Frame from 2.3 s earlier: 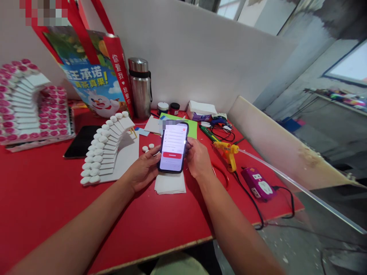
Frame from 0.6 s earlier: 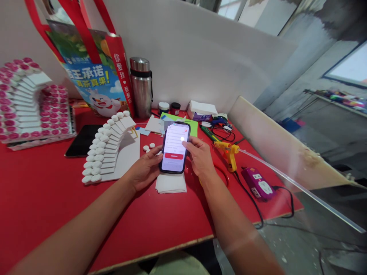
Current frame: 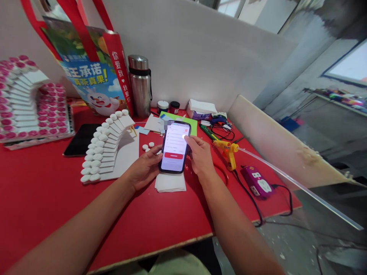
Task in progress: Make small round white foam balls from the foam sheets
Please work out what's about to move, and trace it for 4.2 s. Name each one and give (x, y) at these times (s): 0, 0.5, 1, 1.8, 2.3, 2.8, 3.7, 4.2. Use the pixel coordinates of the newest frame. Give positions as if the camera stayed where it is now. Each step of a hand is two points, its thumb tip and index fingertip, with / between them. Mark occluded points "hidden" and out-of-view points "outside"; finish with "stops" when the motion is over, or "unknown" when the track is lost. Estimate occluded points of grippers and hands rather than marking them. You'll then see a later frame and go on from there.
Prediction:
right hand: (184, 136)/(183, 139) (182, 142)/(181, 138) (184, 137)/(183, 140) (183, 138)/(183, 139) (185, 138)/(184, 140) (184, 142)/(181, 140) (182, 142)/(179, 137) (178, 146)/(176, 140)

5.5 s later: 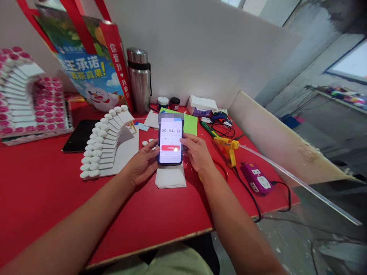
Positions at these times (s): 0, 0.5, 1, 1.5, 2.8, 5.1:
left hand: (163, 149)/(162, 139) (162, 149)/(162, 139) (163, 149)/(162, 139) (163, 149)/(161, 139) (162, 148)/(162, 138) (168, 145)/(170, 142)

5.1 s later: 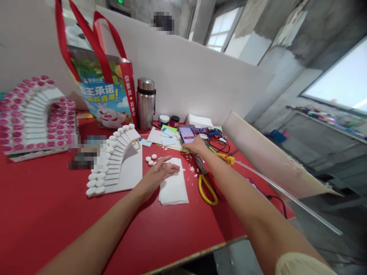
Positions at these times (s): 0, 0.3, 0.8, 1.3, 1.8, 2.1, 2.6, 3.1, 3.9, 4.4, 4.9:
thin white foam sheet: (174, 184) (174, 184) (174, 184) (174, 184) (172, 180) (187, 175) (183, 167) (188, 173) (191, 172) (190, 173) (189, 176)
left hand: (173, 162)/(173, 158) (172, 162)/(173, 159) (173, 162)/(174, 159) (152, 152)/(153, 146) (158, 157)/(159, 151) (161, 157)/(157, 146) (163, 158)/(160, 157) (168, 163)/(167, 167) (165, 164)/(170, 161) (163, 165)/(167, 163) (172, 168)/(170, 168)

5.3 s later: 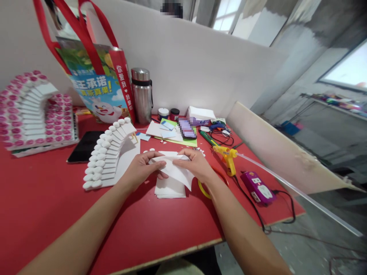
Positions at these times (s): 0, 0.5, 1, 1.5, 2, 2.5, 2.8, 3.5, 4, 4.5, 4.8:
thin white foam sheet: (175, 168) (176, 165) (176, 166) (178, 169) (175, 171) (175, 164) (175, 165) (184, 182) (191, 180) (189, 182) (185, 184)
left hand: (169, 161)/(166, 159) (163, 159)/(168, 155) (164, 159)/(166, 156) (163, 160)/(164, 157) (167, 163)/(168, 161) (162, 159)/(166, 155) (162, 156)/(163, 156) (165, 164)/(167, 166) (164, 159)/(165, 159) (162, 162)/(167, 166) (163, 166)/(166, 167)
right hand: (172, 162)/(177, 161) (175, 161)/(173, 155) (180, 161)/(174, 158) (195, 141)/(187, 144) (171, 167)/(170, 168) (174, 162)/(169, 157) (179, 160)/(171, 158) (163, 168)/(164, 175) (160, 158)/(164, 169) (166, 162)/(169, 171) (167, 163)/(170, 169)

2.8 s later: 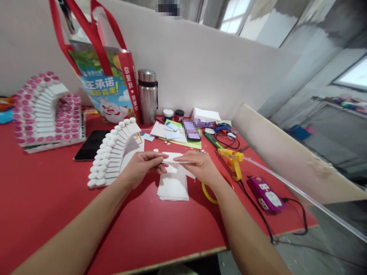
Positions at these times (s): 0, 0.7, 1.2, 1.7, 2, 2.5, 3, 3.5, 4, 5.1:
thin white foam sheet: (178, 167) (187, 185) (195, 183) (193, 185) (188, 187) (189, 188) (182, 181) (168, 167) (168, 167) (184, 191)
left hand: (166, 157)/(167, 157) (168, 165)/(171, 167) (168, 160)/(169, 160) (166, 163)/(171, 168) (166, 167)/(170, 168) (169, 160)/(167, 173) (168, 169)/(162, 177) (166, 163)/(166, 178) (165, 161)/(162, 171) (165, 166)/(165, 171)
right hand: (183, 162)/(175, 159) (167, 169)/(168, 177) (164, 159)/(168, 170) (170, 163)/(172, 172) (171, 164)/(174, 171) (172, 168)/(172, 176) (169, 171)/(176, 176) (170, 168)/(175, 175) (167, 167)/(168, 166) (171, 164)/(173, 175)

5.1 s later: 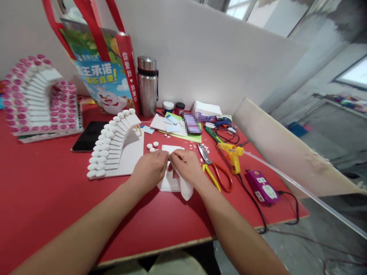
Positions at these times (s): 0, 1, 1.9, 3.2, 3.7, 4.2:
thin white foam sheet: (184, 183) (180, 180) (181, 172) (185, 178) (181, 173) (183, 176)
left hand: (165, 158)/(165, 163) (170, 161)/(172, 151) (92, 128)/(95, 104) (169, 155)/(173, 157) stops
right hand: (172, 157)/(173, 168) (174, 154)/(177, 163) (176, 146)/(175, 155) (170, 154)/(174, 166) (170, 148)/(171, 152) (169, 151)/(173, 155)

